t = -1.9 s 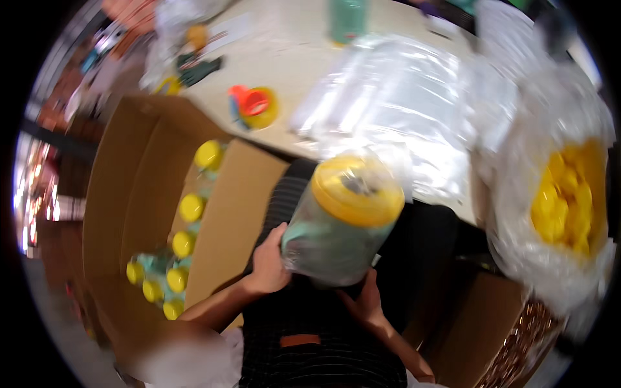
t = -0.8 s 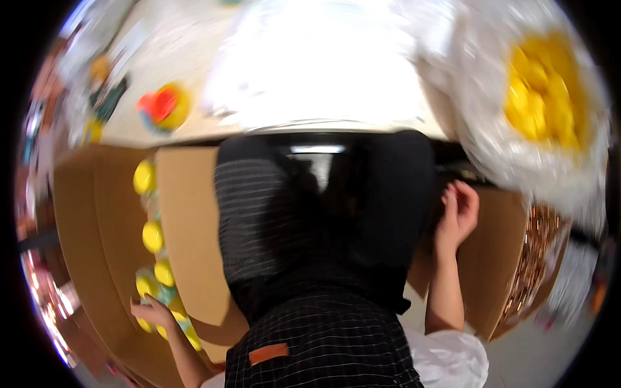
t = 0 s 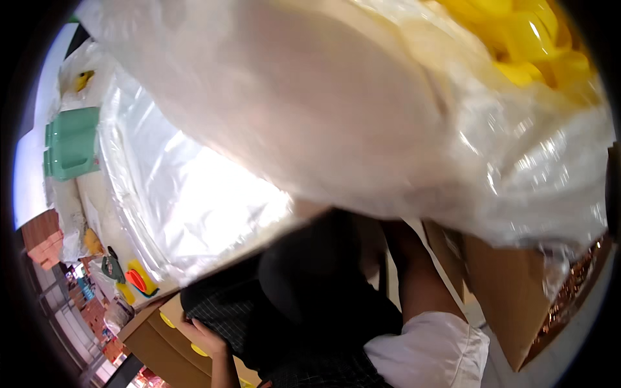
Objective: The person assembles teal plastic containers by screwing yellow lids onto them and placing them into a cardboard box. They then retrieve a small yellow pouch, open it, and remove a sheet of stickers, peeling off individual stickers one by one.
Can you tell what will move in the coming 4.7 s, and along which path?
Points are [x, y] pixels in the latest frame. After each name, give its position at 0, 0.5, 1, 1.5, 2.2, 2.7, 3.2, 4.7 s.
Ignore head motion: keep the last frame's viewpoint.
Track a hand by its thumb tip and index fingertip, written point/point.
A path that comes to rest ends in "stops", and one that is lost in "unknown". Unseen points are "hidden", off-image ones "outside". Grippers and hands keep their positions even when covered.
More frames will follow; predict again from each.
teal thermos jug with yellow base: [74, 144] [74, 144] [74, 144] [74, 144] [74, 144] [74, 144] [71, 148] [260, 379]
left hand: [192, 318]/[186, 312] [192, 316]/[177, 311] [193, 320]/[180, 318] [189, 324]/[176, 320] [203, 301]/[190, 299] [204, 310]/[182, 308] [84, 140]/[84, 151] [200, 368]/[193, 325]
right hand: [361, 199]/[370, 185] [353, 178]/[362, 169] [358, 176]/[367, 171] [361, 175]/[369, 174] [391, 303]/[402, 304] [139, 340]/[109, 327] [184, 273]/[159, 255] [398, 344]/[404, 339]

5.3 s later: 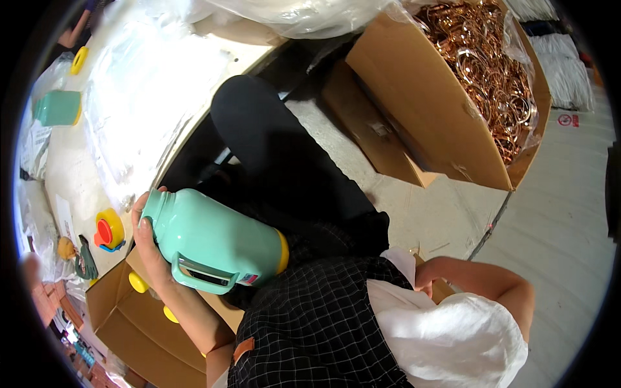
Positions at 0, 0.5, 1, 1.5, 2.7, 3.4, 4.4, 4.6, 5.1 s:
teal thermos jug with yellow base: [218, 242] [217, 239] [221, 230] [219, 226] [206, 255] [205, 261] [159, 192] [196, 184] [177, 169]
copper-coloured ring: hidden hidden hidden hidden [187, 240] [192, 253] [158, 187] [209, 229] [221, 180]
left hand: [142, 219]/[147, 193] [150, 214]/[151, 193] [158, 203]/[159, 185] [153, 215]/[152, 191] [177, 245]/[154, 220] [174, 273]/[152, 233] [180, 235]/[188, 217] [212, 225]/[215, 199] [189, 220]/[171, 200]
right hand: [401, 298]/[392, 297] [382, 248]/[381, 245] [396, 241]/[398, 239] [489, 73]/[488, 73] [184, 217]/[175, 203] [189, 215]/[179, 205] [190, 225]/[149, 145] [216, 242]/[183, 217] outside

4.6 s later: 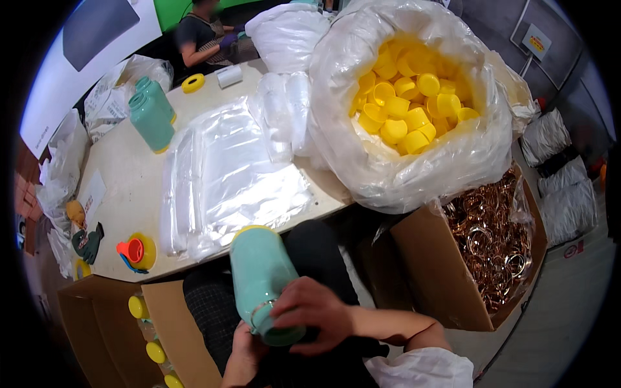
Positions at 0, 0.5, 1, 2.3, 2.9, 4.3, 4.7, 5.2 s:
teal thermos jug with yellow base: [264, 281] [241, 260] [215, 254] [281, 297] [275, 298] [158, 371] stops
yellow plastic cup lid: hidden [369, 121] [273, 307] hidden hidden [142, 368] [153, 376] [153, 376]
copper-coloured ring: [264, 315] [276, 286] [260, 287] hidden hidden hidden hidden hidden
clear plastic bag: hidden hidden hidden [265, 196] [271, 209] [162, 375] hidden hidden
left hand: [254, 313]/[260, 296] [241, 301]/[226, 279] [219, 302]/[201, 278] [259, 203]/[257, 204] [258, 226]/[261, 228] [167, 382]/[170, 382] outside [253, 351]/[247, 334]
right hand: [288, 324]/[284, 303] [365, 131]/[374, 121] [294, 316]/[281, 269] [292, 273]/[276, 255] [278, 233]/[283, 228] [237, 377]/[218, 365] [241, 307]/[235, 301] [248, 280]/[243, 271]

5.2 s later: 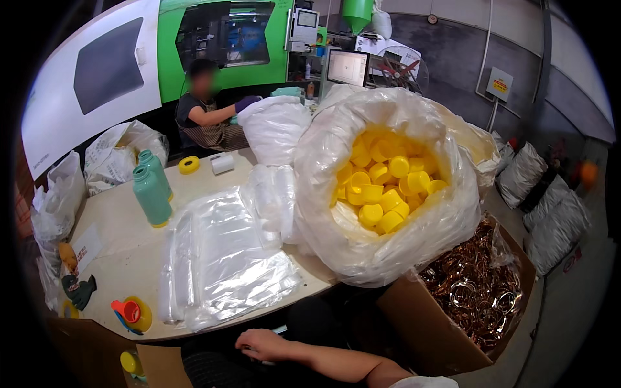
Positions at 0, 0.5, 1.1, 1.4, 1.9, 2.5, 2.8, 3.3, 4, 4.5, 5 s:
right hand: [241, 352]/[236, 344] [238, 365]/[230, 357] [242, 365]/[235, 358] [243, 366]/[236, 358] [246, 367]/[239, 357] [250, 368]/[242, 357] [252, 368]/[243, 357] stops

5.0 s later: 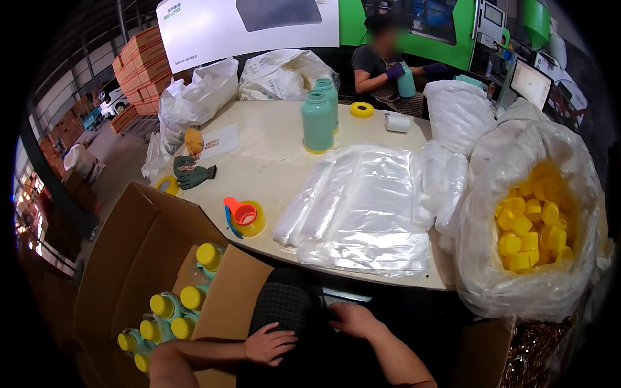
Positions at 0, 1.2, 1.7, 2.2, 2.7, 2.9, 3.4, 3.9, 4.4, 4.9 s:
yellow zip pouch: [194, 142] [194, 142] [194, 142] [194, 142] [194, 142] [193, 141] [201, 144] [208, 152] [208, 152] [220, 159]
white sheet of bear stickers: [218, 141] [218, 141] [218, 141] [218, 141] [218, 141] [218, 141] [223, 142] [222, 148] [222, 149] [228, 149]
right hand: [331, 324]/[331, 310] [335, 324]/[334, 310] [347, 303]/[346, 297] [327, 220]/[324, 215] [270, 181]/[273, 165] [271, 188]/[275, 169] [235, 156]/[233, 150] [237, 165]/[238, 159] [240, 161]/[240, 159] [240, 168]/[239, 160]

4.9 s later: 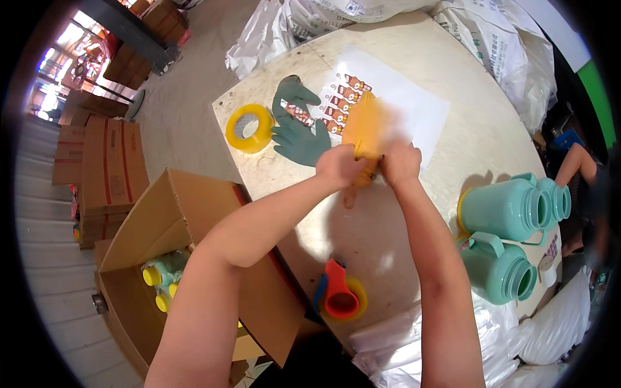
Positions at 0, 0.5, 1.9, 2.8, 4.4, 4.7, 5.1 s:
yellow zip pouch: [365, 136] [369, 238] [419, 381] [412, 383] [411, 369] stops
white sheet of bear stickers: [385, 109] [409, 256] [440, 368] stops
left hand: [361, 161]/[355, 159] [353, 257]/[360, 246] outside [393, 384]/outside [379, 372]/[384, 374] [385, 377]/[389, 377] [383, 373]/[391, 374]
right hand: [386, 155]/[391, 141] [374, 304]/[379, 305] [396, 387]/outside outside [396, 372]/[402, 373] [397, 371]/[410, 372] [400, 371]/[408, 373]

